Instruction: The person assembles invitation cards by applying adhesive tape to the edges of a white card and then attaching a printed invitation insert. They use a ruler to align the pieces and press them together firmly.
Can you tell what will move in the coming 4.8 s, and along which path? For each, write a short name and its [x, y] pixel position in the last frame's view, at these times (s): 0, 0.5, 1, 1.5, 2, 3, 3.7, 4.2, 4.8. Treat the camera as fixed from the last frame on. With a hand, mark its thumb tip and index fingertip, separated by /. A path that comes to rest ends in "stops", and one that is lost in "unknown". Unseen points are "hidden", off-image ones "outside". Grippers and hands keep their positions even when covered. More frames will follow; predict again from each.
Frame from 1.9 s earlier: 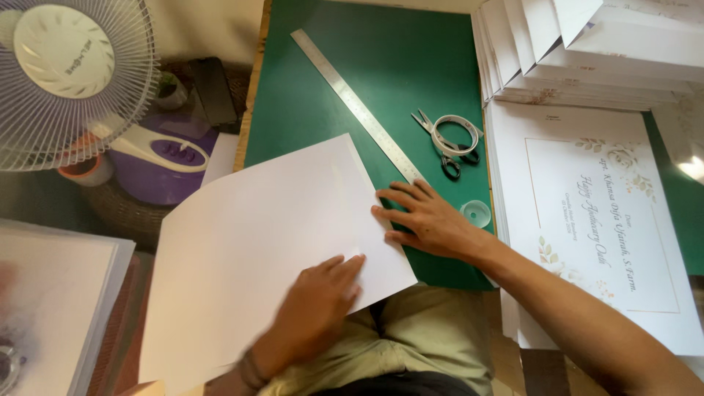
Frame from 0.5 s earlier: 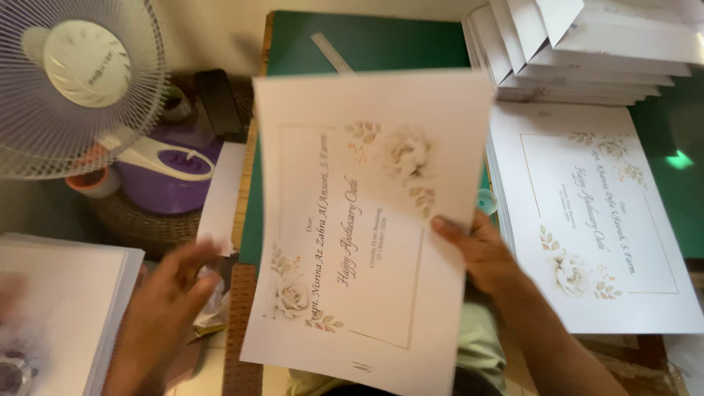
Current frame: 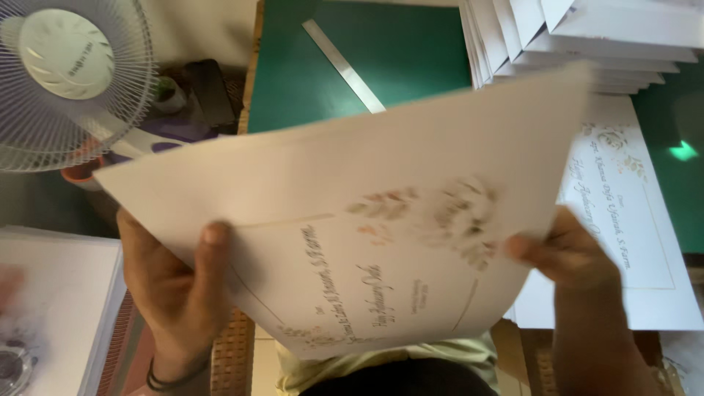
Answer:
white floral printed invitation card: [357, 236] [418, 280] [430, 301] [360, 250] [355, 250] [374, 251] [369, 246] [369, 242] [365, 248]
long steel ruler: [368, 97] [368, 97] [368, 97] [368, 97] [394, 91] [406, 120] stops
left hand: [222, 228]/[192, 196] [208, 255]/[215, 240] [159, 276]/[211, 256] [190, 134]/[204, 138] [264, 157]/[263, 155] [294, 170]/[281, 149] [291, 180]/[273, 158] [298, 180]/[275, 156] [304, 180]/[280, 157]
right hand: [527, 235]/[508, 223] outside/[674, 207] outside/[663, 230] [466, 108]/[471, 119] [364, 123]/[365, 118] [370, 142]/[376, 140] [280, 144]/[281, 142] [272, 132]/[268, 128] [273, 143]/[274, 144]

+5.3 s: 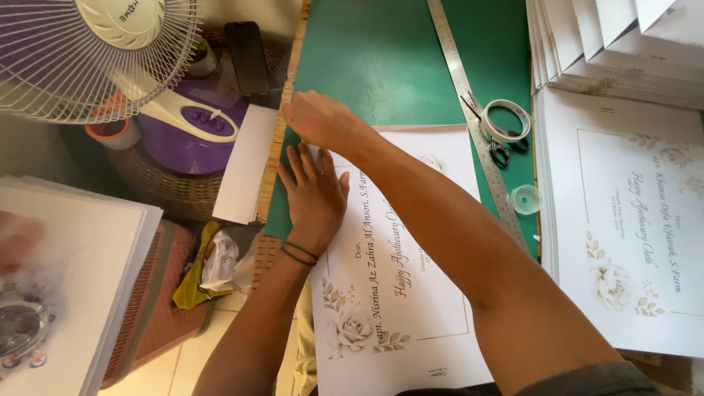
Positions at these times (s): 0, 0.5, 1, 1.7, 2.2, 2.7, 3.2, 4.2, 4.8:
thin white tape backing strip: hidden hidden hidden hidden [325, 121] [698, 158] hidden hidden hidden
left hand: [346, 173]/[320, 145] [346, 172]/[319, 142] [346, 171]/[316, 140] [349, 171]/[320, 140] [351, 172]/[322, 146] [349, 174]/[319, 145] [340, 169]/[307, 145] [339, 156]/[334, 123] [334, 169]/[298, 142]
right hand: [306, 127]/[304, 119] [307, 118]/[309, 120] [307, 128]/[310, 127] [310, 126]/[317, 128] [329, 112]/[334, 115] [615, 144]/[621, 136] [633, 170]/[656, 148] [346, 156]/[346, 145] [377, 199]/[394, 166]

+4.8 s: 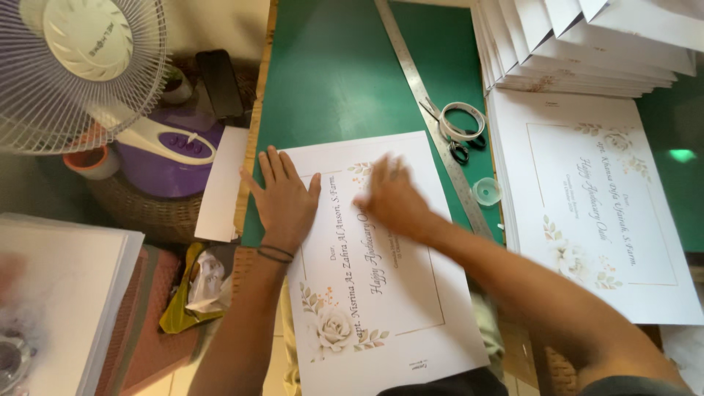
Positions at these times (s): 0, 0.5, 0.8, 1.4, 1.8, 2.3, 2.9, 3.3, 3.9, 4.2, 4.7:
white floral printed invitation card: [376, 255] [378, 193] [355, 136] [362, 243] [373, 237] [372, 239] stops
left hand: [316, 176]/[280, 152] [282, 167]/[268, 143] [265, 158]/[267, 146] [287, 171]/[281, 156] [304, 146]/[294, 125] [302, 163]/[289, 141] [279, 179]/[268, 154] [297, 178]/[271, 154] [302, 175]/[271, 154] stops
right hand: [360, 202]/[374, 170] [372, 104]/[371, 94] [381, 241]/[360, 231] [357, 124]/[357, 101] [332, 137]/[326, 133] [350, 147]/[352, 138] [311, 181]/[299, 164] [268, 128]/[268, 126] [270, 139]/[280, 133] [267, 140]/[272, 136] [274, 131]/[279, 131]

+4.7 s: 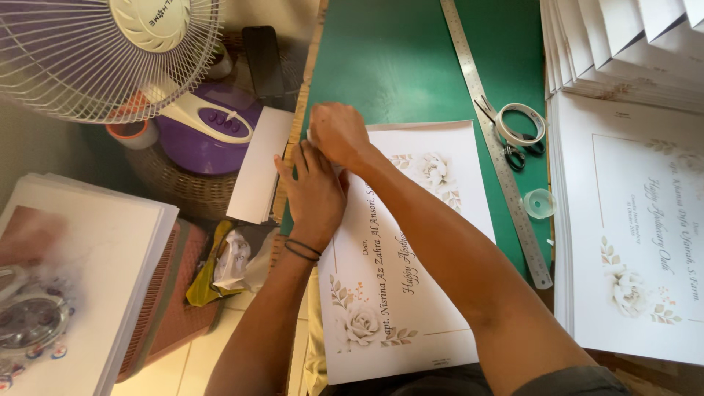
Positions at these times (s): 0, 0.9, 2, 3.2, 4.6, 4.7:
white floral printed invitation card: [405, 246] [411, 250] [404, 251] [399, 165] stops
long steel ruler: [491, 129] [491, 129] [491, 129] [417, 138] [408, 143] [408, 143]
left hand: [343, 171]/[314, 146] [348, 173]/[319, 150] [332, 164]/[316, 141] [411, 240]/[390, 169] [390, 110]/[374, 75] [390, 109]/[374, 74]
right hand: [317, 123]/[321, 124] [617, 185]/[629, 170] [427, 141]/[442, 145] [443, 308]/[443, 253] [419, 279]/[438, 232] [419, 280]/[438, 232]

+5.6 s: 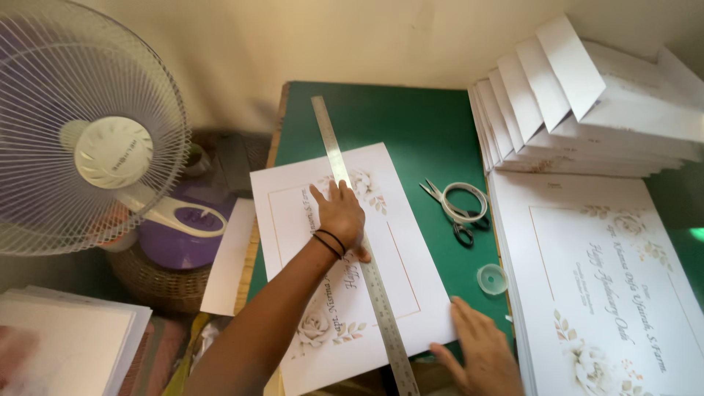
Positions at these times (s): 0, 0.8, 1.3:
right hand: [430, 349]/[446, 311] [502, 291]/[447, 291] [362, 126]/[347, 136]

